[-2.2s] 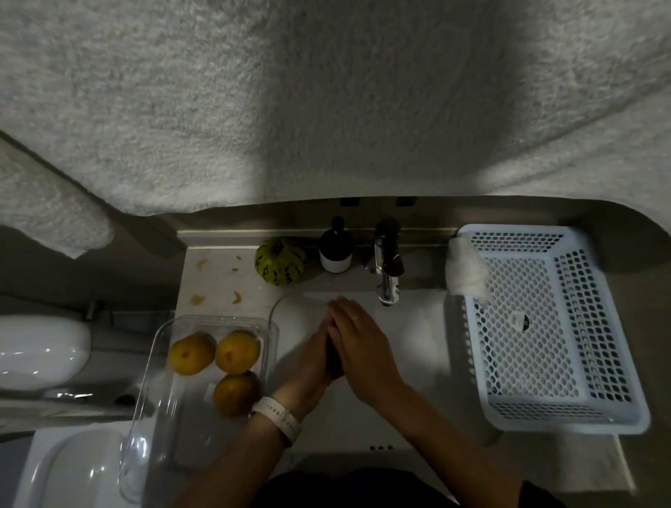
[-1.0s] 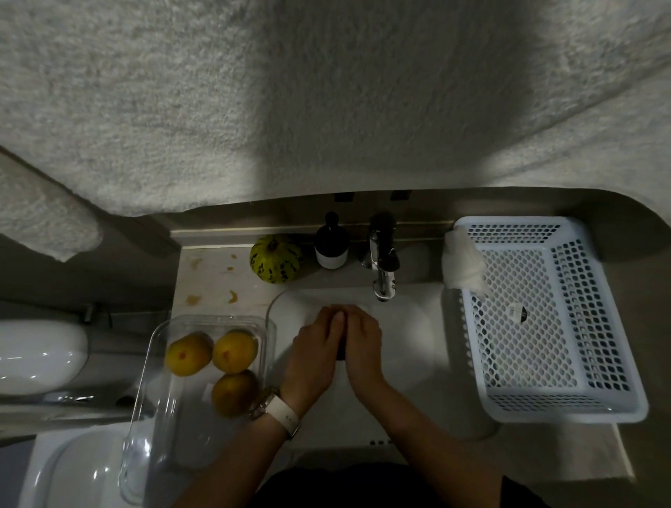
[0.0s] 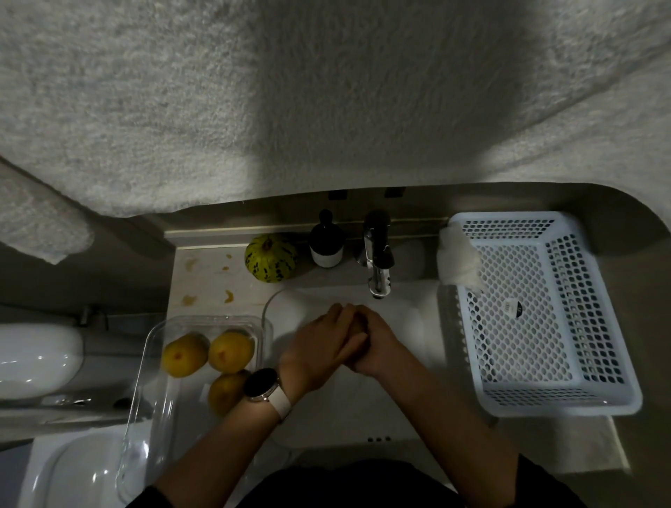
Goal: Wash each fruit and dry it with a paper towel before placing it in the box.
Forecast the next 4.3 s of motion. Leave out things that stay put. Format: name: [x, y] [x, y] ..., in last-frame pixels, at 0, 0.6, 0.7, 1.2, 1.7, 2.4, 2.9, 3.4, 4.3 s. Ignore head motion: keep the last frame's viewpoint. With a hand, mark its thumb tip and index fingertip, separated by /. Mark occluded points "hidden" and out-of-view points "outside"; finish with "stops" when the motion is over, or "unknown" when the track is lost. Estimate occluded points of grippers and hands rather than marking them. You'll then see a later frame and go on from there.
red-yellow mango: [355, 335] [325, 337] [334, 335] [337, 330] [357, 332] [332, 341] [363, 328] [376, 311] hidden
left hand: [366, 329]/[359, 308] [340, 316]/[337, 303] [337, 323]/[334, 304] [345, 307]/[350, 316] [355, 314]/[349, 305] [338, 311]/[347, 314] [362, 305]/[356, 319] [377, 295]/[390, 307] [363, 299]/[374, 311]
right hand: [351, 308]/[334, 315] [330, 312]/[324, 292] [342, 306]/[332, 294] [340, 294]/[329, 298] [355, 311]/[338, 312] [344, 311]/[331, 298] [373, 307]/[357, 311] [401, 265]/[387, 281] [361, 300]/[359, 312]

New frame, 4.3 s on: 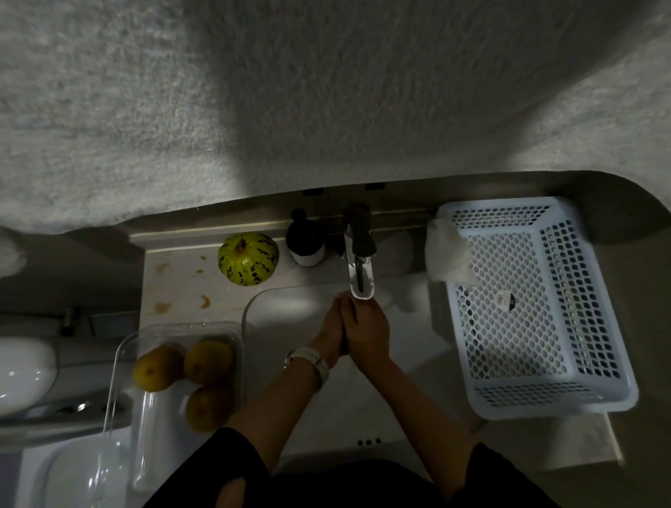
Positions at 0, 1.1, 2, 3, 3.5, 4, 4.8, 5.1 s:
red-yellow mango: hidden [363, 319] [366, 309] [356, 315] [351, 322] [348, 314] [350, 316] [355, 319]
left hand: [348, 299]/[359, 312] [365, 291]/[368, 293] [362, 289]/[373, 296] [353, 290]/[371, 298] [354, 292]/[370, 308] [341, 284]/[360, 296] [350, 283]/[365, 298] [343, 291]/[362, 307]
right hand: [345, 301]/[344, 314] [361, 292]/[349, 297] [379, 292]/[359, 290] [348, 305]/[351, 286] [336, 296]/[339, 297] [347, 287]/[350, 289] [350, 287]/[351, 288] [354, 292]/[348, 290]

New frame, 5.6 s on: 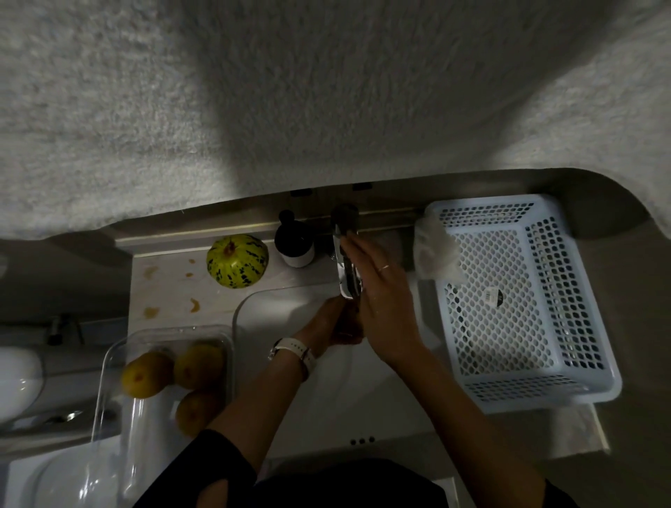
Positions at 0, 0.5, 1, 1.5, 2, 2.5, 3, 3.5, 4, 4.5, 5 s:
red-yellow mango: [349, 318] [349, 320] [348, 331] [347, 337] [349, 340] [352, 342] [355, 345] [354, 345] [349, 356] [356, 352] [361, 349]
white paper towel: [436, 250] [425, 237] [454, 231] [424, 309] [340, 351] [352, 332] [374, 328] [362, 319] [366, 346] [374, 330] [376, 342]
left hand: [354, 290]/[365, 310] [341, 303]/[360, 314] [343, 314]/[356, 321] [332, 317]/[362, 333] [339, 340]/[363, 342] [348, 332]/[377, 342] [348, 335]/[356, 327] [374, 370]/[355, 316] [348, 328]/[358, 339] [354, 335]/[361, 335] [380, 372]/[363, 330]
right hand: [366, 280]/[349, 237] [410, 274]/[419, 228] [462, 247]/[470, 217] [426, 328]/[428, 293] [347, 350]/[346, 319] [347, 334]/[350, 312] [394, 313]/[368, 307] [378, 315]/[350, 320] [361, 322]/[347, 324] [384, 311]/[362, 318] [380, 316]/[361, 320]

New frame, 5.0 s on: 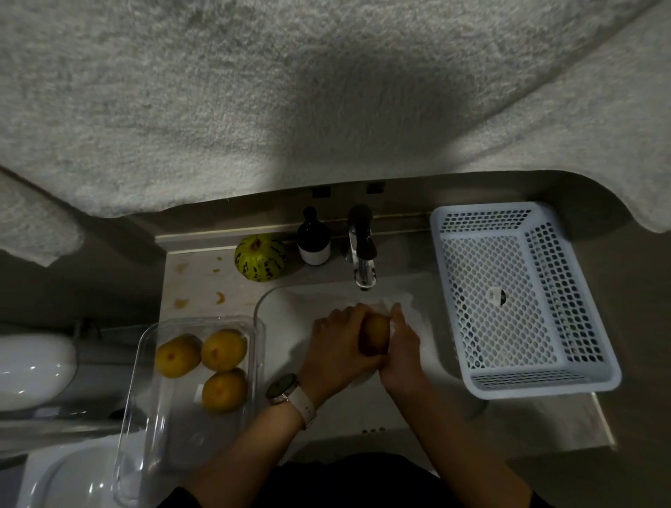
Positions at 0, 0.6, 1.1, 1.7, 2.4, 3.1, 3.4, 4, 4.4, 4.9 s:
red-yellow mango: [373, 333] [372, 332] [369, 330] [375, 330] [355, 335] [375, 318] [377, 314] [302, 326] [167, 378] [178, 393]
white paper towel: [387, 331] [385, 317] [386, 310] [391, 312] [448, 283] [429, 236] [431, 244] [436, 245] stops
left hand: [391, 352]/[375, 315] [364, 315]/[379, 323] [365, 318]/[367, 323] [373, 319]/[373, 315] [345, 328]/[355, 328] [370, 307]/[377, 308] [368, 305]/[375, 298] [285, 321]/[297, 313] [175, 385]/[148, 363] [185, 397]/[167, 391]
right hand: [391, 305]/[373, 310] [381, 295]/[365, 302] [403, 288]/[377, 297] [399, 293]/[389, 302] [480, 260]/[451, 255] [419, 246]/[429, 229] [410, 267]/[432, 230] [305, 329]/[297, 304] [198, 406]/[176, 362] [204, 426]/[178, 384]

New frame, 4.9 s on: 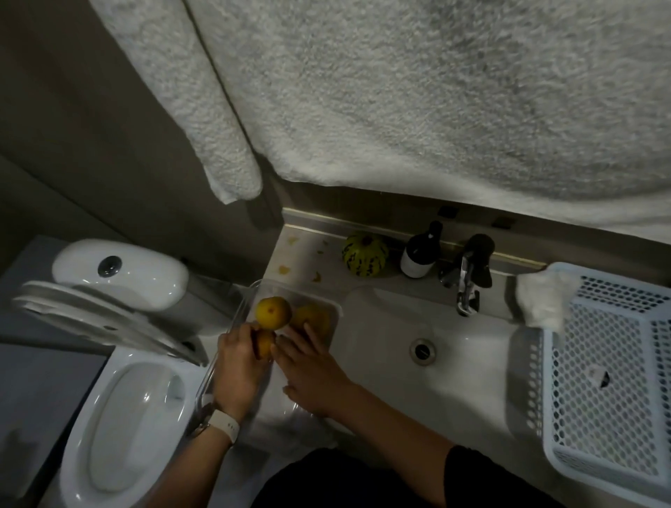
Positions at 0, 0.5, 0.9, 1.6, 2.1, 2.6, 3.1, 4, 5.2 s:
green striped melon: [364, 255] [364, 255] [364, 255] [366, 252] [375, 274] [421, 326] [434, 338] [434, 335] [435, 348]
left hand: [274, 348]/[262, 338] [279, 351]/[269, 336] [293, 322]/[279, 300] [373, 263]/[353, 234] [394, 293]/[365, 260] [432, 352]/[410, 302] [447, 365]/[427, 318] [453, 358]/[438, 322] [436, 324]/[441, 334]
right hand: [282, 380]/[273, 335] [285, 371]/[278, 335] [306, 324]/[299, 295] [374, 269]/[390, 245] [389, 312]/[400, 274] [438, 369]/[447, 331] [494, 290]/[482, 298] [452, 325]/[443, 321] [455, 322]/[450, 330]

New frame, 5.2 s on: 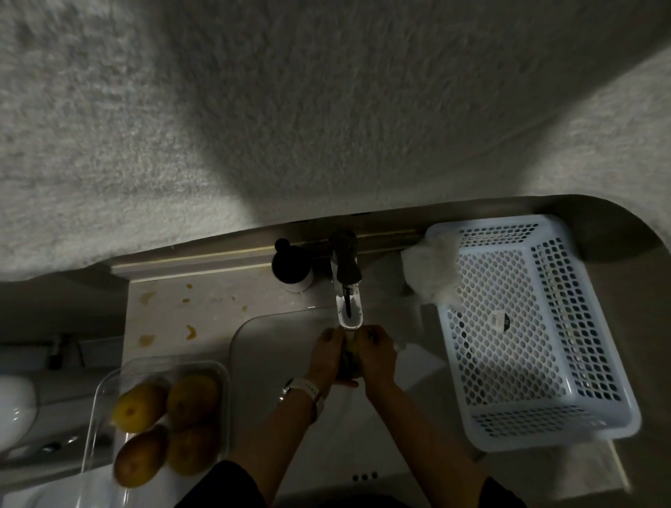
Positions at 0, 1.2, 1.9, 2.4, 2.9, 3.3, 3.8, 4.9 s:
green striped melon: [350, 353] [359, 356] [339, 361] [346, 357] [317, 372] [294, 375] [284, 367] [292, 358]
chrome faucet lever: [348, 299] [348, 299] [348, 299] [348, 299] [344, 304] [329, 336] stops
left hand: [342, 328]/[352, 335] [358, 330]/[362, 333] [338, 329]/[349, 348] [344, 335]/[358, 342] [305, 343]/[330, 356] [277, 348]/[310, 355] [265, 341]/[299, 344] [275, 358]/[283, 336]
right hand: [357, 323]/[356, 333] [363, 316]/[360, 329] [336, 332]/[341, 336] [362, 268]/[352, 278] [337, 268]/[344, 241] [280, 250]/[285, 249] [285, 254]/[274, 254] [255, 389]/[258, 338]

